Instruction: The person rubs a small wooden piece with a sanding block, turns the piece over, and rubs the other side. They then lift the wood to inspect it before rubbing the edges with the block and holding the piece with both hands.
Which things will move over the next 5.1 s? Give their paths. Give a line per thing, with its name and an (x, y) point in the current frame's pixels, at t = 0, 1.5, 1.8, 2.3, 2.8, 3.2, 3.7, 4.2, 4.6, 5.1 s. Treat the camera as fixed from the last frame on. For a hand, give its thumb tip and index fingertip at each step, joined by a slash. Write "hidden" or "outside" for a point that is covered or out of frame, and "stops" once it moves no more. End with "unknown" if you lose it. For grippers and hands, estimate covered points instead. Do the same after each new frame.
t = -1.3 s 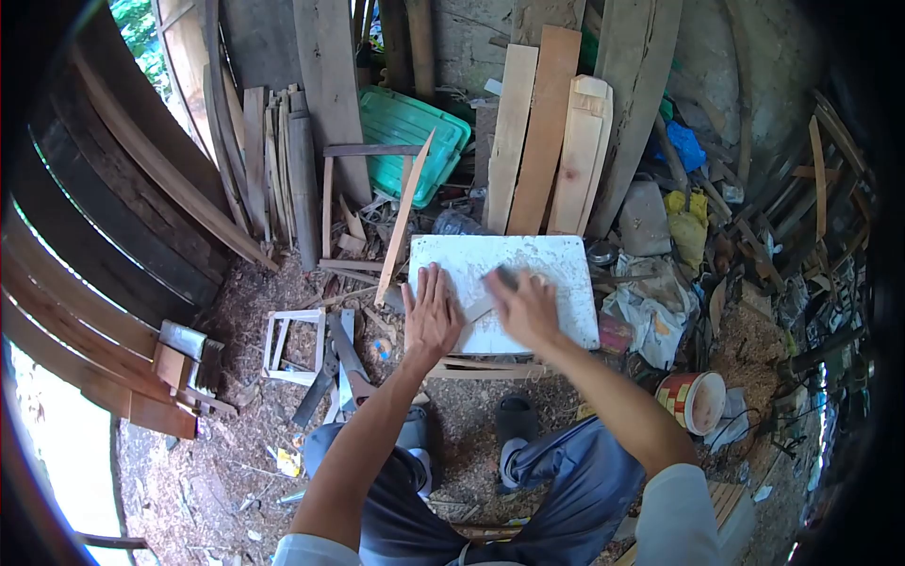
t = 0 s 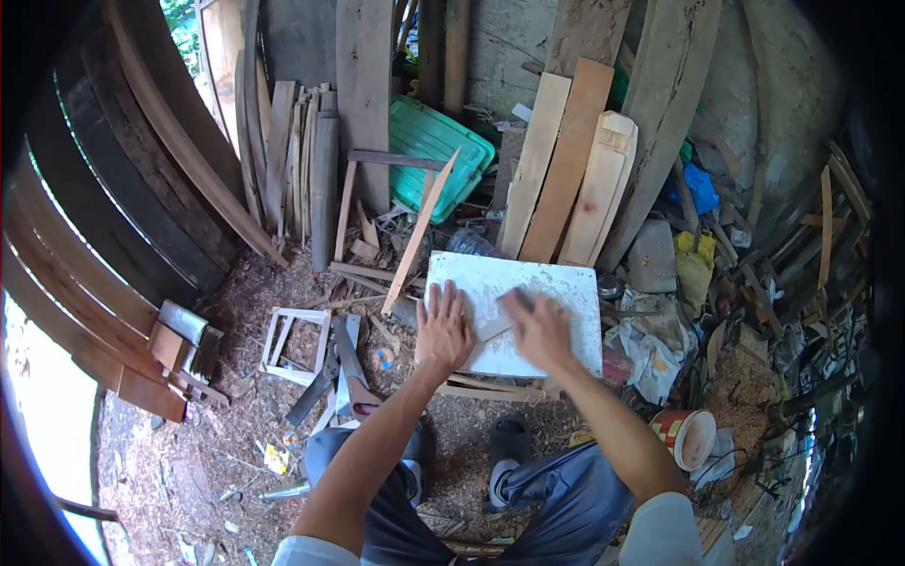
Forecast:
dark sanding block: (516, 301) (547, 295) (530, 303) (546, 293) (500, 319) (495, 323) (532, 297) (534, 299) (522, 310) (510, 308)
small flat pale wooden strip: (493, 325) (504, 320) (496, 325) (501, 322) (484, 330) (524, 310) (498, 323) (495, 326) stops
right hand: (517, 325)/(509, 298) (535, 315)/(534, 288) (523, 325)/(524, 295) (538, 313)/(540, 284) (494, 342)/(485, 318) (490, 350)/(482, 322) (520, 319)/(519, 290) (523, 320)/(526, 293) (507, 328)/(515, 298) (525, 331)/(495, 311)

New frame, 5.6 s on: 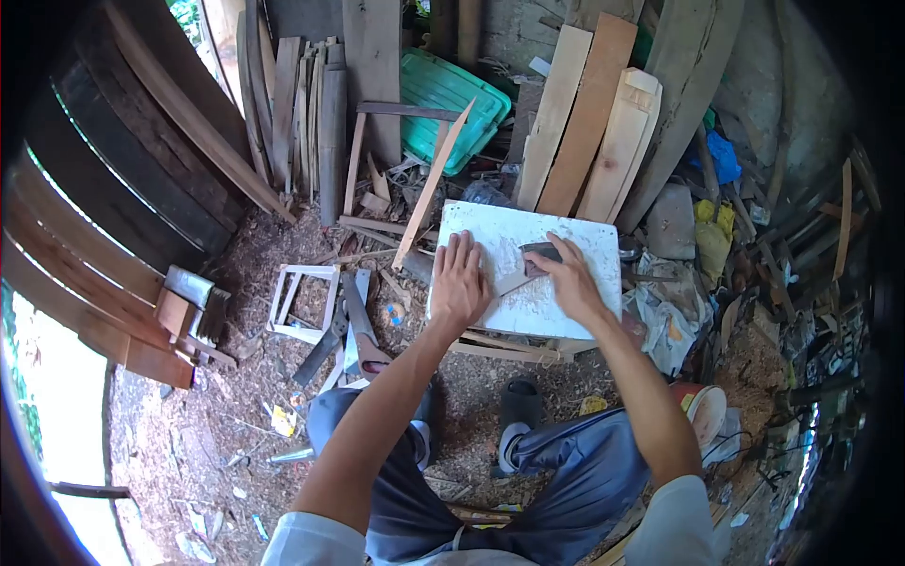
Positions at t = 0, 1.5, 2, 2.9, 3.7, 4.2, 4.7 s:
dark sanding block: (540, 256) (551, 254) (531, 268) (553, 258) (542, 259) (550, 255) (578, 247)
small flat pale wooden strip: (508, 283) (513, 280) (504, 284) hidden (509, 281) (513, 280) (529, 272)
right hand: (560, 277)/(528, 257) (540, 271)/(546, 253) (518, 285)/(525, 266) (537, 279)/(545, 259) (529, 277)/(531, 261) (537, 274)/(542, 255) (563, 264)/(573, 242)

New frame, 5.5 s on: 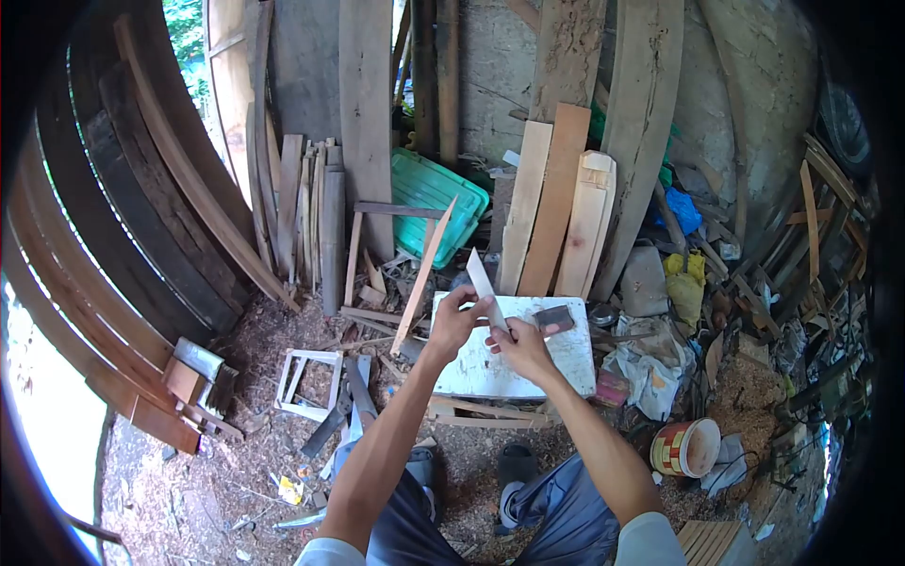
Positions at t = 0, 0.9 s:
left hand: (487, 296)/(488, 297) (435, 274)/(439, 272)
right hand: (491, 329)/(492, 331) (558, 290)/(547, 288)

